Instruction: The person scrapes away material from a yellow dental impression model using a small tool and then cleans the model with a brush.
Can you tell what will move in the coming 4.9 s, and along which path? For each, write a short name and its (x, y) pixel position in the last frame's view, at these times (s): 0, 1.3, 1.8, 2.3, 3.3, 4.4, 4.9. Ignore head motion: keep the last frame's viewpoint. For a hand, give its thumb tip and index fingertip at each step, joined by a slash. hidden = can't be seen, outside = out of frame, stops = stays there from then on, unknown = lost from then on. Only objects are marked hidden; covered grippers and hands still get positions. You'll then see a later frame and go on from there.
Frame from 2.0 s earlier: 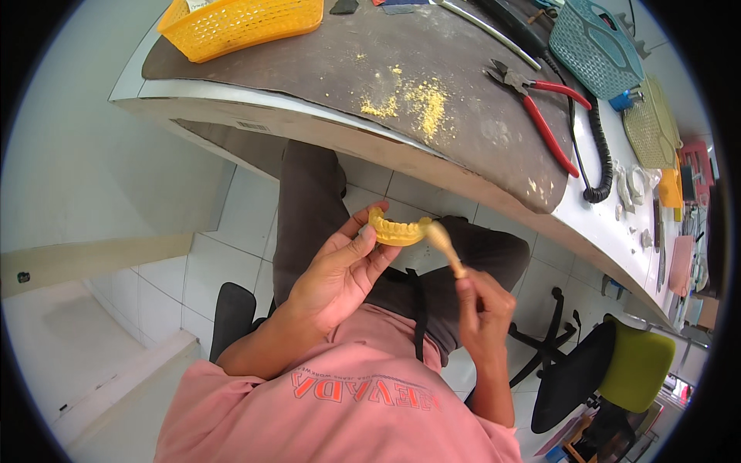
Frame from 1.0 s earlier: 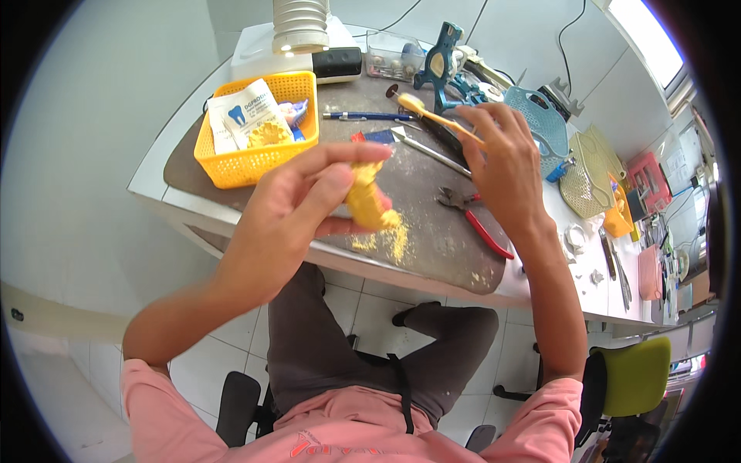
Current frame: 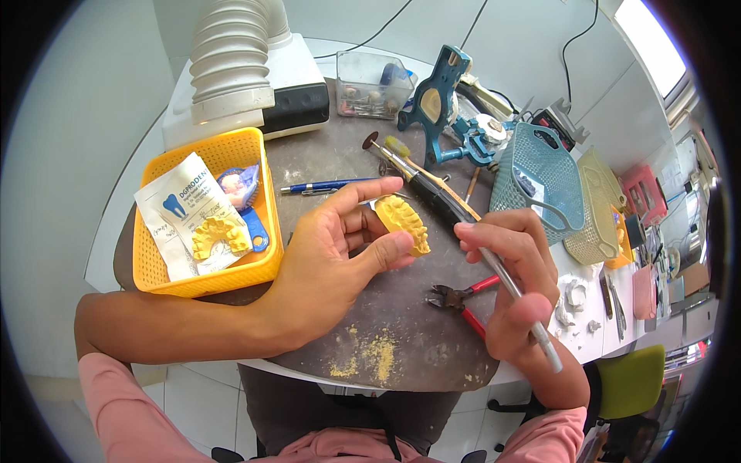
yellow horseshoe-shaped dental model: (403, 221) (397, 231) (396, 232) (394, 228) (393, 224) (399, 249) (399, 249)
silver craft knife: (515, 292) (476, 325) (467, 329) (466, 325) (443, 352) (482, 323) (481, 320)
left hand: (408, 237)/(399, 184) (411, 259)/(389, 207) (411, 258)/(388, 208) (411, 253)/(388, 205) (391, 230)/(379, 198) (401, 265)/(401, 242) (400, 264)/(399, 244)
right hand: (501, 294)/(468, 233) (429, 279)/(450, 276) (423, 279)/(444, 279) (422, 274)/(443, 275) (416, 321)/(419, 310) (432, 285)/(452, 277) (427, 286)/(447, 280)

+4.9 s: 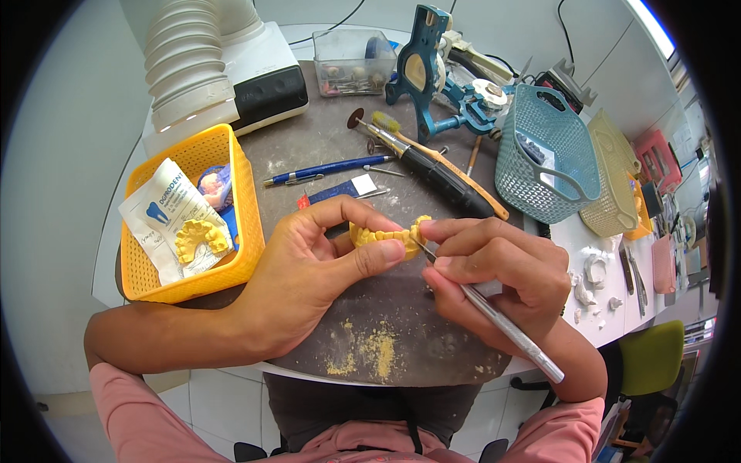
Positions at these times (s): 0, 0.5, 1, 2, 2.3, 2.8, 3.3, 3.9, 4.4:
silver craft knife: (489, 311) (492, 316) (489, 309) (457, 356) (492, 322) (489, 314) (486, 313) (489, 312) (529, 261)
left hand: (392, 253)/(390, 230) (387, 248)/(387, 234) (384, 239)/(387, 227) (375, 224)/(385, 211) (384, 240)/(393, 217) (393, 249)/(398, 225) (391, 254)/(392, 227) (384, 245)/(390, 224) (384, 243)/(391, 218)
right hand: (426, 275)/(447, 268) (430, 275)/(451, 275) (428, 268)/(450, 267) (410, 349)/(423, 334) (438, 288)/(457, 275) (443, 279)/(459, 272) (442, 276)/(455, 272) (440, 276)/(456, 271) (478, 201)/(482, 195)

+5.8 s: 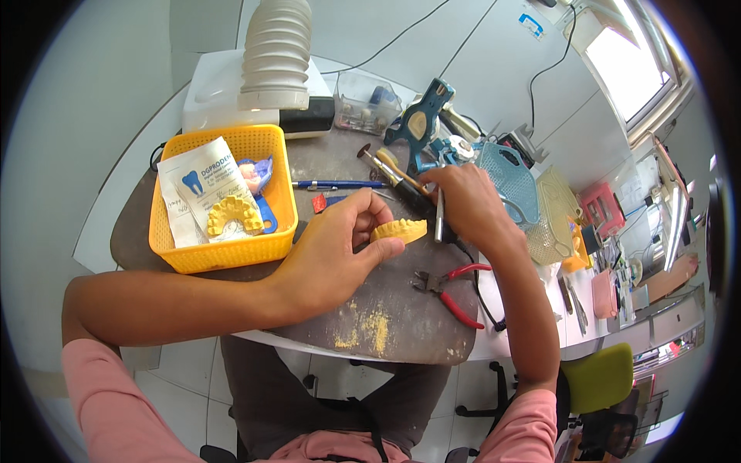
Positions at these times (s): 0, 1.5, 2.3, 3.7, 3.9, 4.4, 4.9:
yellow-orange toothbrush: (417, 185) hidden (426, 242) stops
silver craft knife: (440, 211) (462, 265) (480, 281) (475, 287) (468, 283) (475, 285) (491, 277)
left hand: (401, 251)/(386, 230) (402, 257)/(401, 232) (409, 238)/(401, 190) (413, 260)/(408, 197) (414, 249)/(402, 197) (406, 229)/(393, 190) (396, 228)/(386, 189)
right hand: (443, 194)/(426, 181) (420, 251)/(426, 227) (438, 262)/(440, 233) (438, 267)/(455, 248) (438, 263)/(457, 248) (437, 268)/(451, 255) (461, 253)/(463, 239)

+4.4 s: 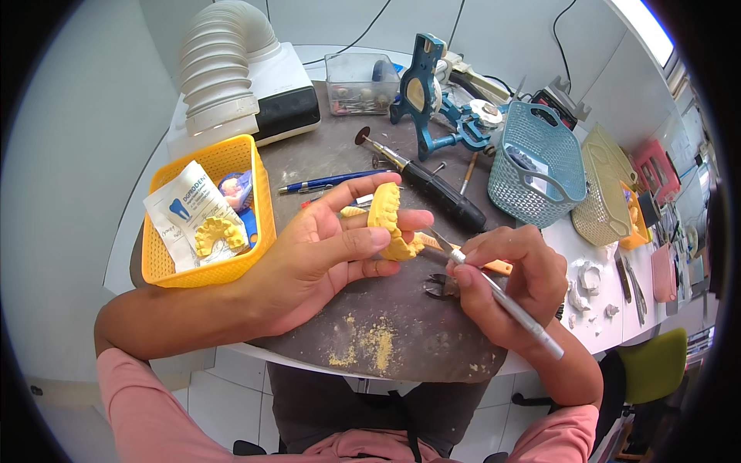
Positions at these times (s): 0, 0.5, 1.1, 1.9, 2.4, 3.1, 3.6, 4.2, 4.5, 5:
yellow horseshoe-shaped dental model: (389, 222) (389, 218) (402, 228) (398, 235) (404, 240) (381, 220) (375, 231) (387, 258) (408, 275) (412, 247)
silver craft knife: (498, 294) (518, 283) (527, 266) (497, 302) (511, 279) (519, 270) (507, 273) (490, 276) (495, 269) (530, 284)
left hand: (391, 232)/(394, 178) (383, 230)/(386, 177) (395, 238)/(392, 187) (395, 246)/(385, 202) (388, 227)/(399, 195) (368, 202)/(390, 182) (359, 201)/(399, 195) (372, 215)/(417, 224) (396, 241)/(419, 235) (394, 239)/(404, 216)
right hand: (449, 272)/(465, 256) (479, 252)/(481, 233) (460, 260)/(472, 234) (432, 279)/(453, 265) (453, 265)/(478, 239) (463, 244)/(463, 225) (477, 241)/(478, 226) (437, 263)/(439, 223) (449, 258)/(442, 222) (509, 261)/(511, 210)

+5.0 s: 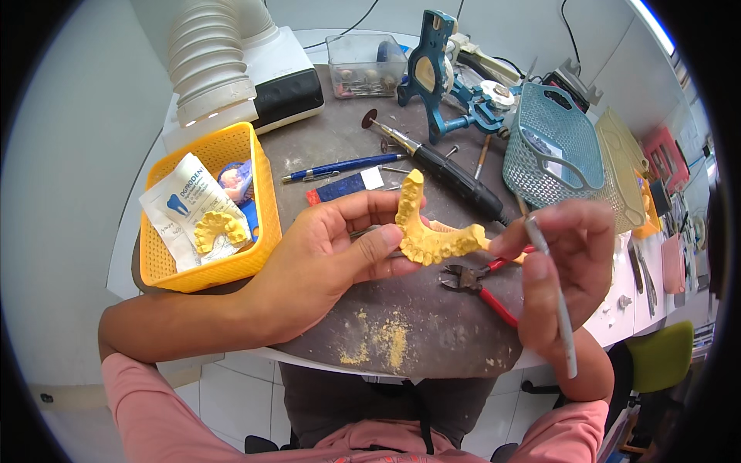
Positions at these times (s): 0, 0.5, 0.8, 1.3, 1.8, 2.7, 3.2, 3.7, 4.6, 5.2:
yellow horseshoe-shaped dental model: (425, 237) (412, 229) (410, 235) (406, 235) (408, 234) (404, 231) (403, 234) (404, 237) (361, 314) (400, 350)
silver craft knife: (550, 278) (500, 292) (483, 307) (486, 309) (475, 305) (474, 300) (476, 307) (484, 318) (488, 381) (493, 402)
left hand: (407, 229)/(415, 203) (397, 253)/(397, 213) (399, 262)/(398, 220) (400, 263)/(393, 218) (399, 260)/(397, 215) (401, 251)/(392, 210) (401, 255)/(388, 212) (398, 256)/(392, 212) (351, 341)/(341, 316) (388, 368)/(382, 349)
right hand: (529, 253)/(530, 197) (454, 273)/(468, 252) (438, 291)/(450, 272) (438, 287)/(454, 265) (431, 286)/(446, 268) (432, 279)/(446, 267) (434, 282)/(448, 272) (437, 295)/(454, 279) (469, 368)/(486, 366) (477, 384)/(487, 381)

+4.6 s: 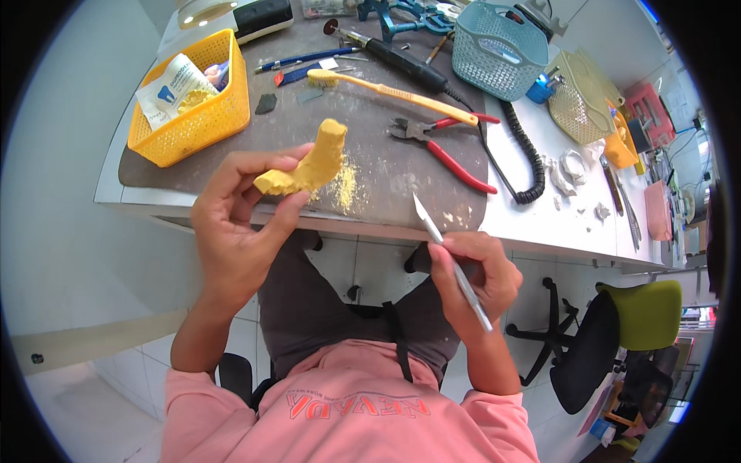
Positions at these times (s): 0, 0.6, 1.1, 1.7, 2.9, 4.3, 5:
yellow horseshoe-shaped dental model: (310, 168) (348, 201) (312, 188) (320, 202) (322, 204) (324, 202) (261, 186)
silver craft knife: (454, 264) (462, 289) (427, 275) (406, 264) (406, 259) (449, 273) (358, 251)
left hand: (303, 200)/(291, 166) (339, 229)/(326, 193) (317, 219)/(293, 187) (331, 223)/(304, 201) (329, 223)/(307, 203) (306, 233)/(292, 159) (267, 218)/(246, 143)
right hand: (432, 249)/(449, 245) (444, 269)/(451, 260) (386, 253)/(389, 232) (356, 240)/(377, 237) (350, 238)/(372, 235) (405, 247)/(416, 222) (321, 231)/(325, 213)

